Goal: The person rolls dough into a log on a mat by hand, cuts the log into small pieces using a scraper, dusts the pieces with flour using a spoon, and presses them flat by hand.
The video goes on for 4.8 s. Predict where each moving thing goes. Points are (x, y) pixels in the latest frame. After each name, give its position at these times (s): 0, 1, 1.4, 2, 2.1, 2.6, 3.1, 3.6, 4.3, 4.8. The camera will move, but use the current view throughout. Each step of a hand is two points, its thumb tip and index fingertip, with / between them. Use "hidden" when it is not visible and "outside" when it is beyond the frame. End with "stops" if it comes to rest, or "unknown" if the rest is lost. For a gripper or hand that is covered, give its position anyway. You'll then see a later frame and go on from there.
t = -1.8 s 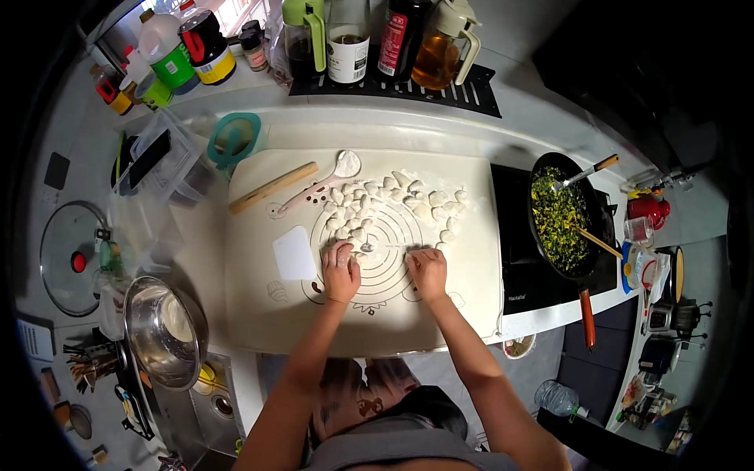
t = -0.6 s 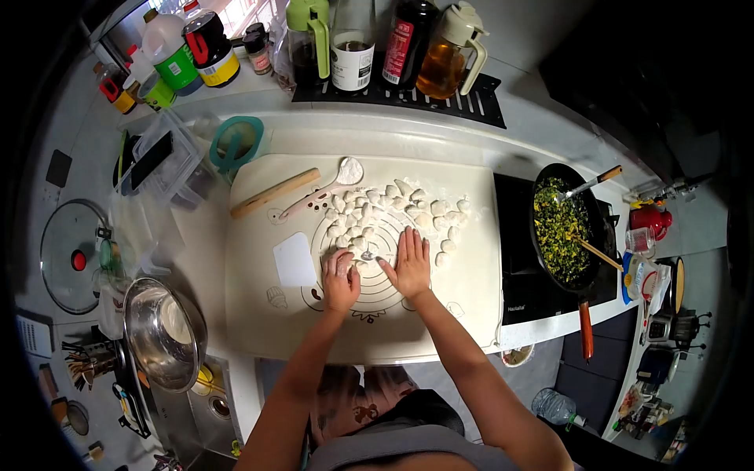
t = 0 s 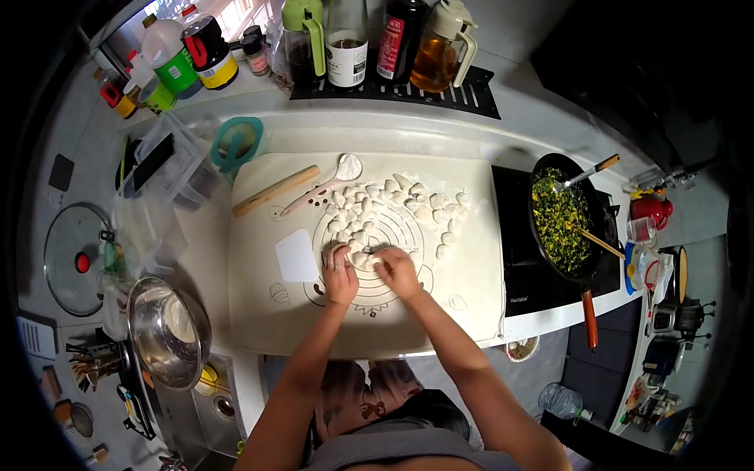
small white dough piece: (373, 261) (398, 269) (406, 268) (434, 270) (438, 270) (462, 271) stops
small white dough piece: hidden (367, 259) (367, 259) (367, 259) (367, 259) (381, 258) (379, 234) (412, 243) (448, 253) (448, 253)
left hand: (346, 264)/(348, 248) (367, 269)/(369, 257) unknown
right hand: (378, 264)/(376, 256) (394, 276)/(398, 262) (400, 274)/(411, 257) (412, 269)/(409, 250) (425, 254)/(426, 237) (384, 267)/(387, 250) (375, 238)/(385, 233) (387, 256)/(405, 232) (407, 257)/(408, 244) (404, 236)/(409, 235)

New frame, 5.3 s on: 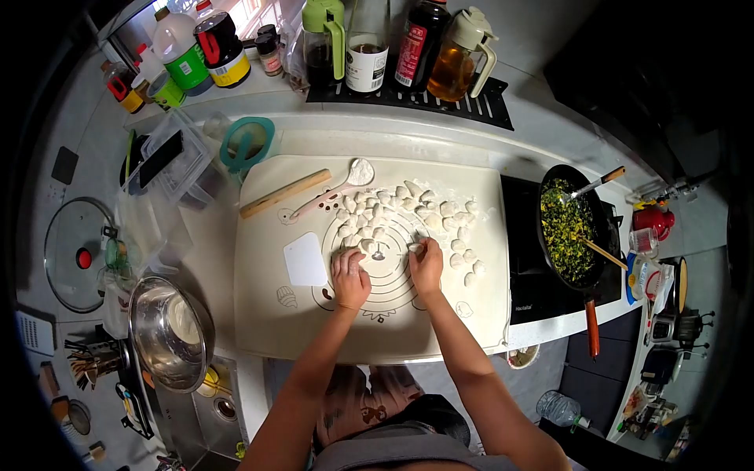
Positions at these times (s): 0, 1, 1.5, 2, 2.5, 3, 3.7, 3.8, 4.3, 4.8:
small white dough piece: (415, 247) (437, 253) (447, 255) (447, 255) (447, 255) (447, 255) (447, 255) (447, 255) hidden hidden
small white dough piece: (371, 247) (371, 247) (366, 246) (411, 268) (425, 268) (439, 269) (439, 269) (439, 269) hidden hidden
small white dough piece: hidden hidden hidden (380, 233) (380, 233) (379, 235) (408, 251) (412, 253) (434, 265) (434, 265)
small white dough piece: hidden hidden hidden hidden hidden hidden hidden hidden (361, 254) (392, 260)
right hand: (406, 253)/(420, 243) (402, 258)/(420, 234) (370, 257)/(364, 240) (405, 270)/(415, 261) (393, 259)/(408, 235) (382, 243)/(385, 226) (377, 259)/(398, 235) (389, 261)/(401, 238) (360, 263)/(364, 246) (384, 258)/(400, 238)

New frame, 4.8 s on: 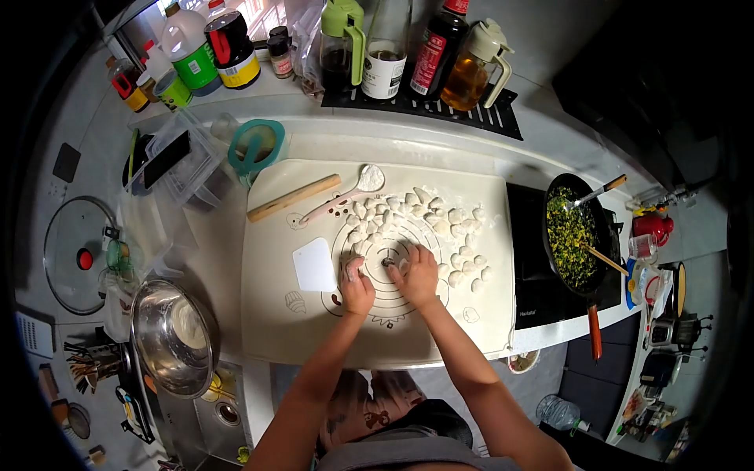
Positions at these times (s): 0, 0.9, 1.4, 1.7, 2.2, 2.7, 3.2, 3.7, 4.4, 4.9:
small white dough piece: (403, 266) (449, 272) (449, 272) hidden hidden hidden hidden hidden hidden hidden
small white dough piece: hidden hidden hidden hidden hidden (427, 218) (405, 264) hidden hidden hidden
small white dough piece: hidden hidden hidden hidden hidden hidden hidden hidden (421, 196) (407, 249)
right hand: (394, 265)/(410, 245) (400, 253)/(401, 241) (407, 267)/(413, 255) (408, 266)/(423, 245) (420, 262)/(430, 243) (424, 227)/(430, 214) (403, 270)/(409, 255) (382, 254)/(407, 229) (423, 202)/(424, 192) (403, 257)/(410, 247)

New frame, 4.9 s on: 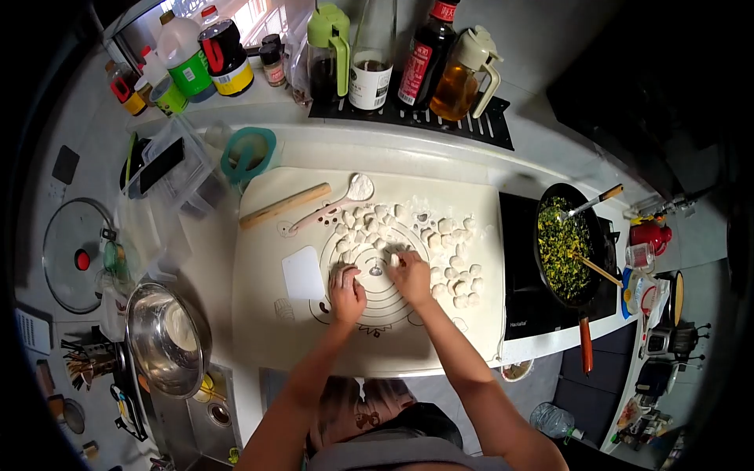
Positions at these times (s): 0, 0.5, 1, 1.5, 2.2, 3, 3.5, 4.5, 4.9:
small white dough piece: (395, 259) (388, 285) hidden hidden hidden hidden hidden hidden hidden
right hand: (390, 267)/(397, 257) (380, 281)/(393, 261) (364, 276)/(382, 250) (410, 259)/(405, 249) (378, 257)/(401, 235) (399, 221)/(399, 205) (374, 278)/(393, 255) (383, 268)/(389, 259) (380, 272)/(383, 265)

